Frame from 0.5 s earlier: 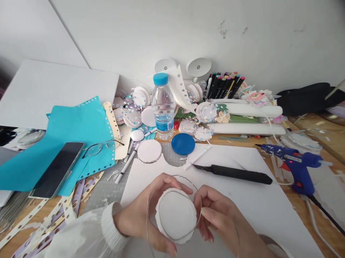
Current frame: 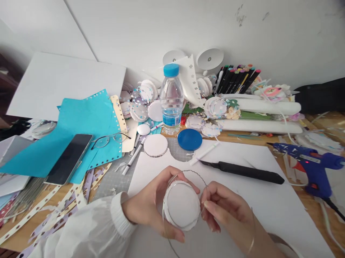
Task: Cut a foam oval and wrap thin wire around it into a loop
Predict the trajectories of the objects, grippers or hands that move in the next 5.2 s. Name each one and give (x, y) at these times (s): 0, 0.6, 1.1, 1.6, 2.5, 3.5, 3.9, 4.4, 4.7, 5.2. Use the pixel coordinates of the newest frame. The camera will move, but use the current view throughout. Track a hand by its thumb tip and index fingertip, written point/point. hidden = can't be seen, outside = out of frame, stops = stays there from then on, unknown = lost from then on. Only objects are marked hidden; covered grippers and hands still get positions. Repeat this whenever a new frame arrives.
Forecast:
thin silver wire: (203, 204) (202, 201) (205, 201) (204, 200) (201, 207) (199, 220) (198, 221) (194, 221) (195, 217) (206, 194)
left hand: outside/(185, 185) outside/(191, 188) (180, 257)/(188, 186) (179, 257)/(188, 187) (177, 247)/(190, 180) outside/(197, 193) outside/(195, 191) (181, 254)/(192, 190) (180, 241)/(194, 190) (181, 240)/(187, 181)
right hand: (203, 198)/(205, 208) (201, 196)/(205, 209) (204, 196)/(205, 207) (205, 195)/(206, 206) (209, 219)/(202, 221) (216, 216)/(194, 223) (211, 219)/(194, 227) (197, 225)/(192, 222) (196, 223)/(196, 222) (223, 185)/(221, 206)

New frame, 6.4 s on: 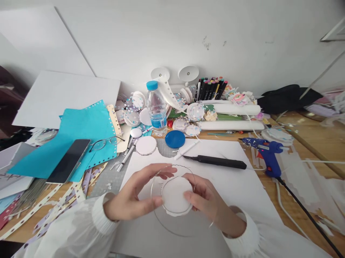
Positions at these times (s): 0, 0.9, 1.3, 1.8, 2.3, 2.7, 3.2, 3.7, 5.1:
white foam oval: (177, 196) (175, 200) (175, 190) (173, 183) (165, 185) (169, 182) (172, 177) (170, 177) (176, 172)
thin silver wire: (189, 199) (185, 199) (184, 193) (182, 186) (177, 182) (181, 179) (183, 176) (182, 177) (187, 171)
left hand: (162, 206)/(172, 169) (168, 228)/(178, 179) (163, 198)/(175, 185) (165, 187)/(170, 187) (157, 179)/(167, 174) (155, 174)/(163, 164) (155, 168)/(156, 172) (158, 168)/(157, 171) (145, 164)/(159, 153)
right hand: (180, 192)/(180, 196) (179, 191)/(177, 195) (180, 185)/(178, 191) (178, 181)/(172, 182) (177, 177)/(176, 179) (180, 174)/(180, 176) (184, 171)/(182, 172) (182, 174)/(181, 173) (186, 167)/(186, 166)

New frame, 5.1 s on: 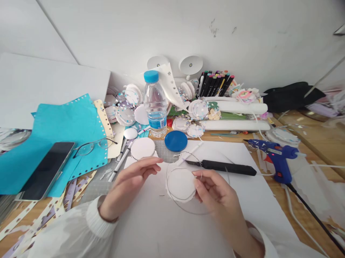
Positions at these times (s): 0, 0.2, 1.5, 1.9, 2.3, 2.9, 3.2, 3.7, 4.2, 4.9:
white foam oval: (181, 185) (172, 198) (160, 188) (158, 190) (158, 206) (156, 203) (156, 210) (161, 219) (161, 202) (158, 206)
thin silver wire: (195, 183) (187, 199) (185, 214) (181, 210) (175, 221) (177, 221) (177, 221) (173, 222) (171, 215) (170, 219)
left hand: (145, 180)/(161, 164) (166, 225)/(175, 172) (167, 213)/(163, 166) (157, 209)/(171, 176) (158, 202)/(181, 189) (153, 186)/(177, 190) (162, 208)/(182, 194) (169, 216)/(187, 204) (172, 228)/(178, 184) (159, 222)/(177, 184)
right hand: (194, 179)/(193, 176) (188, 184)/(186, 186) (198, 185)/(186, 188) (190, 188)/(184, 177) (185, 200)/(179, 180) (187, 198)/(180, 179) (191, 199)/(179, 183) (194, 205)/(180, 193) (186, 256)/(174, 233) (184, 236)/(171, 241)

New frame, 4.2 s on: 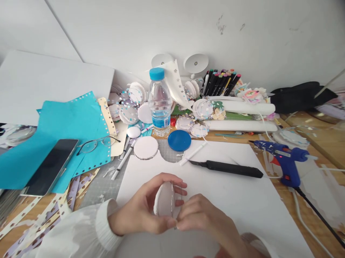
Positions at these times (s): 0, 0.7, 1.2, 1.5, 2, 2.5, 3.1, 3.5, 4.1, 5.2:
white foam oval: (164, 202) (162, 206) (164, 209) (163, 203) (167, 204) (178, 219) (173, 210) (178, 215) (166, 202) (175, 187)
thin silver wire: (175, 215) (175, 219) (177, 219) (175, 215) (179, 212) (180, 208) (180, 213) (183, 212) (180, 210) (185, 208)
left hand: (176, 229)/(182, 184) (163, 222)/(181, 183) (169, 210)/(184, 189) (167, 215)/(175, 183) (171, 203)/(169, 187) (172, 212)/(176, 201) (168, 218)/(177, 218) (175, 216)/(181, 221) (169, 213)/(178, 212) (162, 206)/(170, 183)
right hand: outside/(179, 234) (188, 237)/(175, 242) (193, 241)/(179, 231) (185, 228)/(175, 218) (191, 224)/(183, 225) (195, 210)/(187, 215) (191, 216)/(187, 224) (196, 215)/(185, 216) (190, 215)/(187, 224) (195, 211)/(190, 222)

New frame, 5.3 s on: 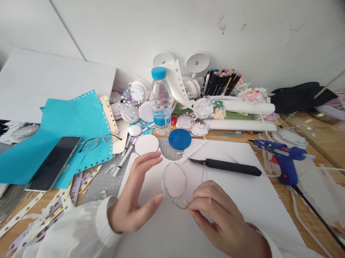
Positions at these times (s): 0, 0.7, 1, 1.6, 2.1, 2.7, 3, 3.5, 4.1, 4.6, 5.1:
white foam oval: (174, 182) (172, 198) (172, 195) (171, 202) (170, 205) (169, 204) (169, 204) (169, 204) (170, 203) (173, 198) (168, 196)
thin silver wire: (185, 203) (186, 215) (185, 215) (185, 218) (185, 218) (184, 216) (184, 216) (184, 216) (186, 215) (188, 208) (190, 208)
left hand: (162, 197)/(165, 164) (172, 228)/(178, 176) (161, 202)/(178, 173) (159, 185)/(176, 180) (160, 187)/(175, 183) (161, 186)/(176, 181) (162, 186)/(176, 182) (163, 187)/(177, 183) (164, 189)/(178, 182) (160, 179)/(177, 173) (157, 176)/(178, 173)
right hand: (195, 206)/(190, 215) (194, 219)/(188, 225) (193, 216)/(188, 225) (196, 218)/(187, 225) (198, 219)/(184, 224) (194, 216)/(184, 222) (196, 218)/(183, 222) (196, 216)/(184, 221) (197, 213)/(187, 220) (200, 207)/(189, 214) (198, 202)/(189, 213)

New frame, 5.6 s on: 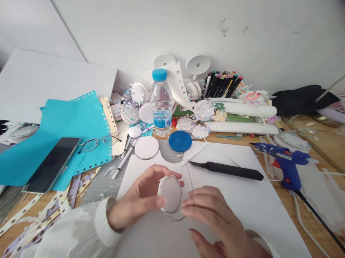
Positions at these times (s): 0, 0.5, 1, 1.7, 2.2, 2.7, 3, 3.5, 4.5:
white foam oval: (170, 194) (173, 202) (176, 208) (176, 205) (176, 207) (171, 197) (169, 202) (162, 200) (162, 205)
thin silver wire: (184, 206) (184, 208) (188, 211) (187, 211) (187, 215) (190, 195) (191, 208) (186, 210) (187, 207)
left hand: (166, 201)/(172, 176) (173, 206)/(178, 182) (172, 209)/(184, 187) (169, 212)/(177, 184) (170, 221)/(177, 186) (171, 218)/(176, 179) (166, 210)/(180, 179) (166, 239)/(180, 187) outside/(172, 196)
right hand: (195, 222)/(183, 214) (192, 225)/(178, 225) (198, 226)/(181, 228) (198, 216)/(187, 229) (205, 220)/(191, 226) (210, 203)/(203, 197) (193, 192)/(191, 185) (186, 197)/(183, 191) (211, 232)/(199, 218)

